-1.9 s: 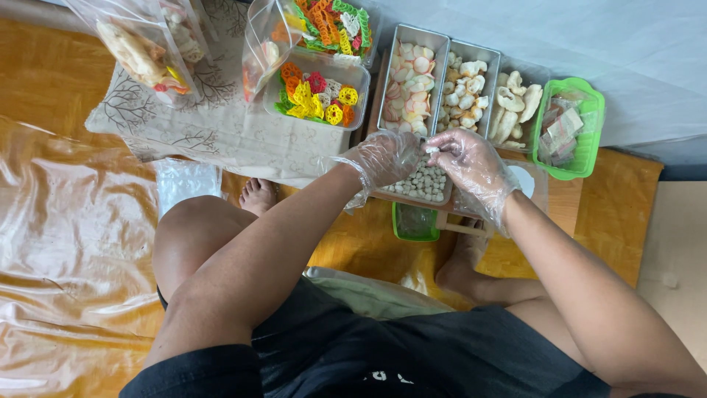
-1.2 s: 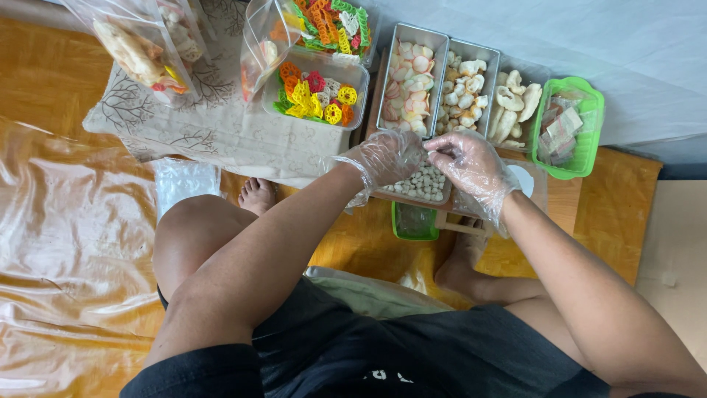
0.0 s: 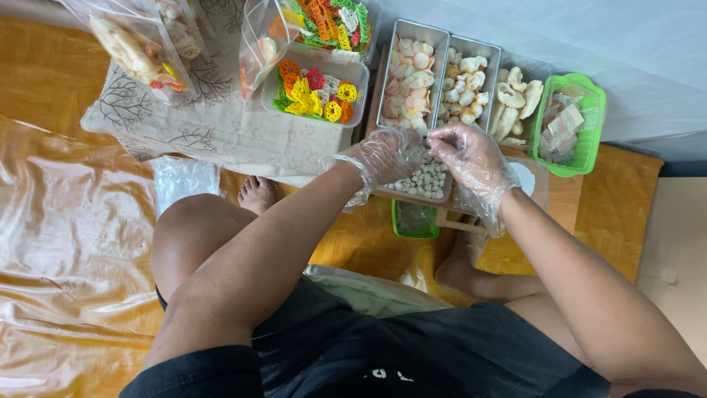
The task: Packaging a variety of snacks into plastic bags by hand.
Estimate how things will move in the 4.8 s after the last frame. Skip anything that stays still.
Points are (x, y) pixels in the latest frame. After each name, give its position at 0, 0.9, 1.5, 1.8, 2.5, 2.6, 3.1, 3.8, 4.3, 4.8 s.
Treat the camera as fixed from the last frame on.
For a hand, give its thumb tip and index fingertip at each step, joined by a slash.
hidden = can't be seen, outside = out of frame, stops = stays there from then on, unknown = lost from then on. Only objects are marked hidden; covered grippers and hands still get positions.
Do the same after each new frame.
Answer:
right hand: (429, 143)/(426, 136) (402, 174)/(415, 163) (424, 172)/(423, 162) (427, 168)/(427, 149) (433, 161)/(422, 141) (434, 160)/(421, 141) (437, 163)/(424, 139) (418, 181)/(423, 167) (406, 173)/(424, 165) (419, 162)/(420, 162)

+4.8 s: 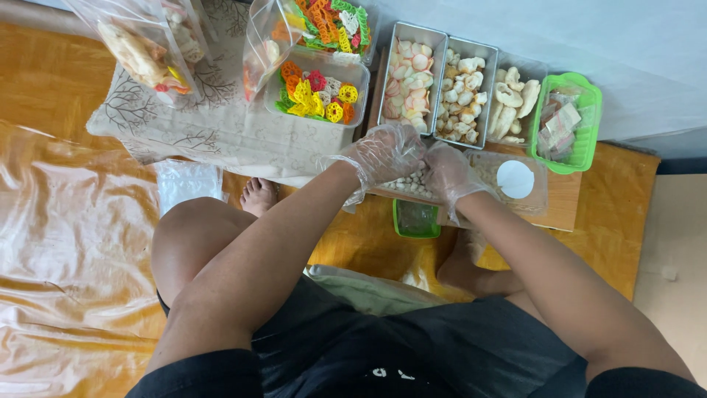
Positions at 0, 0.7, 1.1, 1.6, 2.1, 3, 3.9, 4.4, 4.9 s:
left hand: (425, 161)/(417, 144) (421, 164)/(416, 150) (427, 169)/(421, 145) (426, 162)/(423, 143) (427, 156)/(423, 138) (418, 156)/(410, 143) (409, 163)/(407, 154) (427, 160)/(414, 139) (419, 152)/(414, 142)
right hand: (419, 161)/(419, 160) (433, 160)/(423, 141) (442, 155)/(427, 135) (431, 161)/(425, 153) (428, 140)/(430, 153) (404, 170)/(418, 153) (429, 157)/(425, 145) (432, 150)/(425, 137) (421, 152)/(418, 150)

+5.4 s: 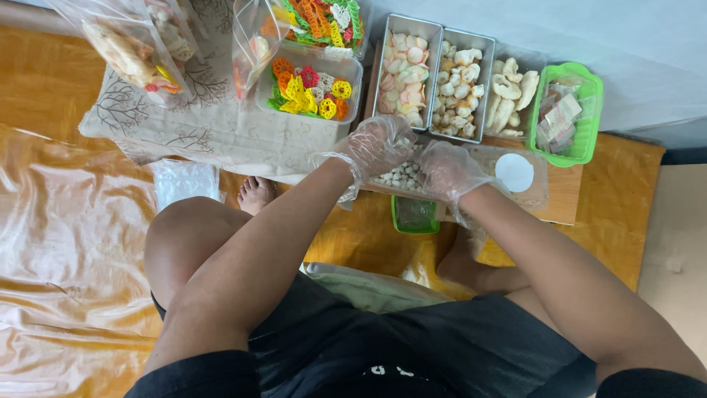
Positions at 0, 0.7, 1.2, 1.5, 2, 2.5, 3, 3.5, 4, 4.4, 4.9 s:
small clear plastic bag of white snack balls: (409, 143) (410, 147) (408, 145) (411, 149) (414, 152) (416, 145) (438, 121) (510, 93) (546, 106) (540, 120) (521, 114)
left hand: (418, 145)/(413, 134) (409, 149)/(405, 146) (404, 151)/(402, 147) (410, 155)/(406, 150) (412, 163)/(413, 148) (420, 155)/(420, 137) (455, 126)/(447, 103) (493, 118)/(498, 93) (541, 130)/(558, 98) (529, 141)/(545, 110) (516, 129)/(514, 103)
right hand: (417, 167)/(421, 163) (412, 160)/(416, 155) (430, 157)/(427, 145) (429, 156)/(422, 143) (429, 143)/(424, 132) (435, 147)/(433, 136) (441, 125)/(449, 115) (526, 108)/(537, 86) (560, 139)/(583, 103) (545, 150)/(576, 116) (526, 138)/(552, 110)

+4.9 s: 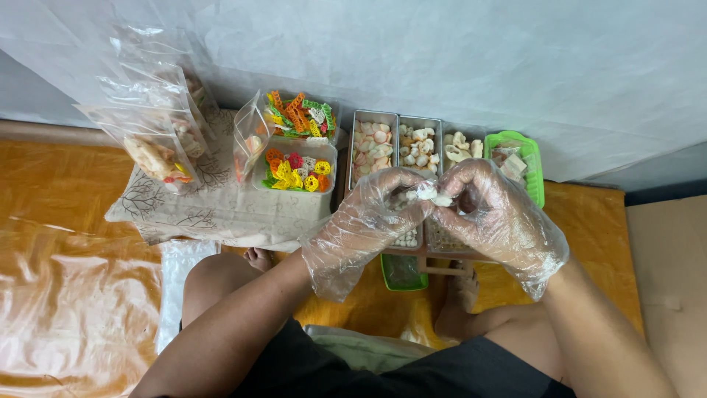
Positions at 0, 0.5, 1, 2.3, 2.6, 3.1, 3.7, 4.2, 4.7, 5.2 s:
small clear plastic bag of white snack balls: (431, 193) (425, 193) (415, 195) (402, 172) (403, 178) (406, 188) (413, 185) (416, 183) (413, 186) (412, 188)
left hand: (427, 205)/(424, 186) (412, 211)/(422, 182) (418, 207)/(418, 184) (411, 185)/(411, 167) (410, 193)/(413, 166) (412, 197)/(414, 173) (416, 198)/(418, 174) (419, 195)/(421, 180) (419, 193)/(420, 184) (413, 197)/(420, 185)
right hand: (442, 209)/(452, 188) (438, 211)/(447, 186) (439, 203)/(435, 199) (419, 206)/(419, 197) (431, 189)/(430, 169) (423, 202)/(424, 184) (426, 202)/(432, 188) (430, 200)/(434, 181) (430, 206)/(433, 190) (428, 202)/(426, 189)

